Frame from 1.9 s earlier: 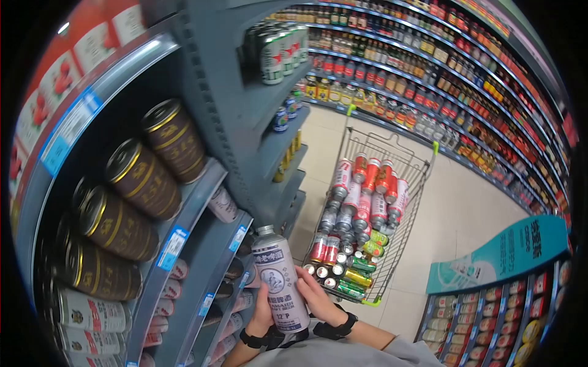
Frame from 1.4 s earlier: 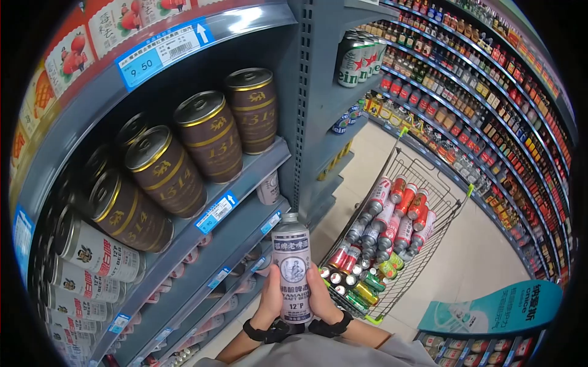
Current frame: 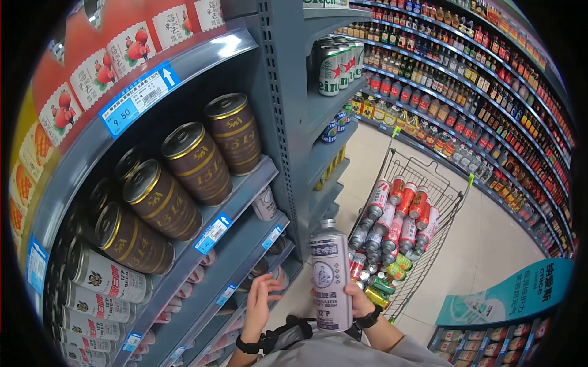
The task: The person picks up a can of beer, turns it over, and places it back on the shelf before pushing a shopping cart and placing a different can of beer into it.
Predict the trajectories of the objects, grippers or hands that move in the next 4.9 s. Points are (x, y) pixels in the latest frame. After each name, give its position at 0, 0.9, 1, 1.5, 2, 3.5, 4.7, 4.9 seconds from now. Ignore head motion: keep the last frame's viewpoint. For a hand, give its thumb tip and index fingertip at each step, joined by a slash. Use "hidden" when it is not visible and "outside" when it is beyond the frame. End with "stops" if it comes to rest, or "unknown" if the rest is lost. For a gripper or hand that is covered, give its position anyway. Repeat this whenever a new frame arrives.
lavender craft beer can with screw cap: (330, 277) (348, 271) (344, 272) (313, 276) (286, 274) (278, 291) (273, 288) (271, 289)
left hand: (261, 282)/(272, 276) (280, 284)/(289, 280) (282, 284)/(290, 281) (285, 286)/(291, 278) (279, 284)/(274, 262) (303, 308)/(280, 275) (291, 311)/(269, 275) (281, 309)/(265, 280)
right hand: (344, 288)/(319, 275) (377, 274)/(330, 264) (372, 276)/(328, 266) (316, 299)/(314, 265) (299, 293)/(300, 259) (325, 304)/(302, 277) (310, 308)/(293, 277) (297, 308)/(285, 276)

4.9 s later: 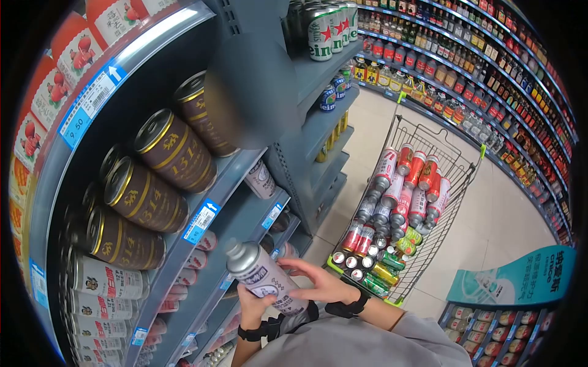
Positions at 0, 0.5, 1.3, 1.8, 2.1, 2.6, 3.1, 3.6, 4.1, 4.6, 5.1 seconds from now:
lavender craft beer can with screw cap: (265, 277) (261, 284) (235, 295) (228, 295) (228, 293) (226, 263) (233, 240) (239, 218) (240, 209) (244, 200) (246, 198)
left hand: (276, 298)/(261, 266) (252, 284)/(254, 274) (227, 293)/(234, 285) (225, 293)/(228, 284) (227, 291)/(227, 281) (233, 267)/(224, 256) (240, 245)/(228, 231) (232, 214)/(229, 211) (240, 210)/(225, 202) (251, 205)/(231, 193) (256, 205)/(233, 191)
right hand: (292, 298)/(279, 263) (280, 290)/(276, 272) (250, 301)/(245, 292) (239, 307)/(240, 287) (235, 306)/(238, 284) (231, 291)/(238, 255) (237, 259)/(244, 227) (229, 224)/(229, 197) (246, 222)/(245, 195) (287, 232)/(291, 216) (294, 245)/(299, 233)

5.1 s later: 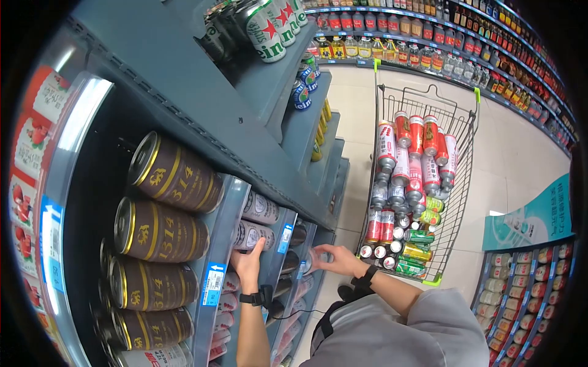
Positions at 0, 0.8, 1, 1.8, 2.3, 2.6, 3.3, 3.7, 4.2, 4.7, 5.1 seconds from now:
left hand: (263, 240)/(235, 232) (330, 293)/(326, 287) (352, 297)/(351, 288) (384, 292)/(380, 271) (389, 296)/(380, 287) (376, 321)/(367, 315) outside outside (375, 363)/(369, 359) outside outside
right hand: (316, 265)/(317, 250) (374, 278)/(378, 266) (402, 273)/(407, 263) (394, 282)/(395, 277) (392, 274)/(395, 274) (393, 277)/(394, 276) (406, 290)/(408, 288) (425, 304)/(426, 302) (447, 316)/(450, 313) (468, 321)/(468, 319) (478, 324)/(478, 320)

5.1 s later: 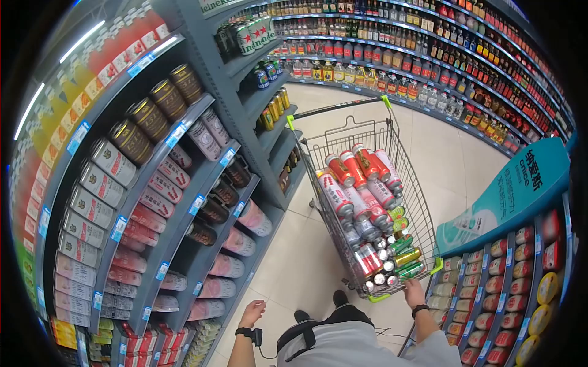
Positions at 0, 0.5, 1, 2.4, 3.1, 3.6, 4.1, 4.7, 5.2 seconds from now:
left hand: (264, 304)/(263, 303) (236, 327)/(236, 326) (235, 310)/(235, 309) (257, 243)/(257, 240) (254, 247)/(255, 245) (241, 251)/(243, 249) (237, 253)/(238, 251) (244, 249)/(245, 248) (241, 247)/(242, 246)
right hand: (404, 290)/(403, 284) (369, 285)/(375, 281) (322, 229)/(326, 219) (309, 230)/(310, 231) (291, 227)/(294, 224) (277, 222)/(280, 221) stops

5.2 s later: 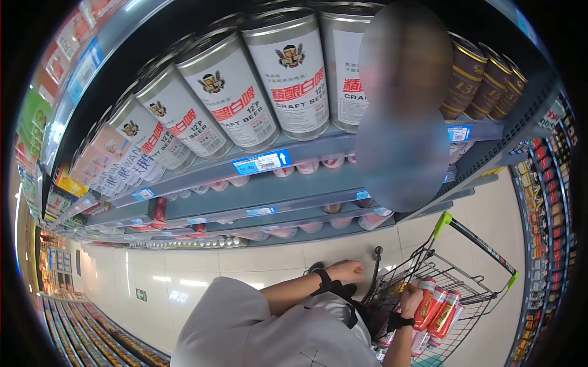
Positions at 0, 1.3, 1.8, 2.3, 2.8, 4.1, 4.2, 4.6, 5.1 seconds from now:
wire shopping cart with green corners: (436, 301) (425, 314) (421, 305) stops
white and red beer can with screw cap: (393, 304) (393, 304) (393, 304) (393, 304) (393, 304) (393, 301) (392, 304) (392, 304) (399, 316)
left hand: (362, 277)/(361, 269) (366, 322)/(371, 313) (387, 344)/(403, 344) (377, 299)/(386, 302) (364, 292)/(374, 292) (387, 319)/(403, 317) (390, 327)/(408, 326) (384, 332)/(408, 336) (402, 345)/(429, 335)
right hand: (407, 287)/(407, 286) (385, 318)/(390, 313) (389, 321)/(392, 317) (398, 320)/(402, 315) (395, 323)/(400, 319) (388, 323)/(410, 326) (385, 331)/(409, 333) (384, 337)/(405, 337) (412, 358)/(433, 354)

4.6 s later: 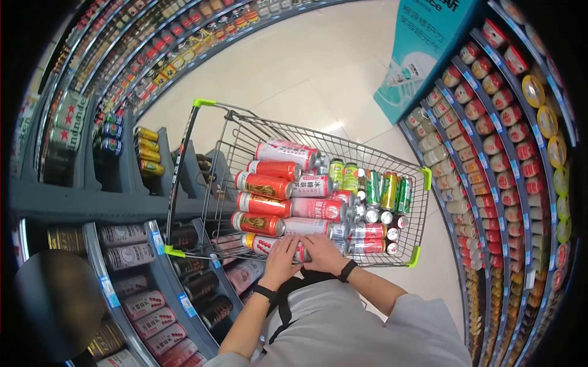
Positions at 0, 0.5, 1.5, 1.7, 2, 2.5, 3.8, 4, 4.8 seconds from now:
white and red beer can with screw cap: (280, 248) (280, 252) (230, 280) (220, 296) (214, 308) (208, 311) (202, 311) (203, 310) (188, 314)
left hand: (300, 265)/(298, 236) (295, 263)/(273, 236) (201, 312)/(220, 291) (194, 330)/(207, 310) (193, 343)/(200, 326) (193, 344)/(196, 333) (184, 336)/(184, 324) (185, 335)/(186, 325) (176, 328)/(176, 319)
right hand: (304, 265)/(301, 238) (294, 267)/(298, 218) (223, 307)/(215, 296) (212, 329)/(203, 312) (206, 346)/(194, 328) (195, 348)/(183, 333) (183, 325)/(177, 314) (184, 324)/(178, 311) (186, 336)/(163, 311)

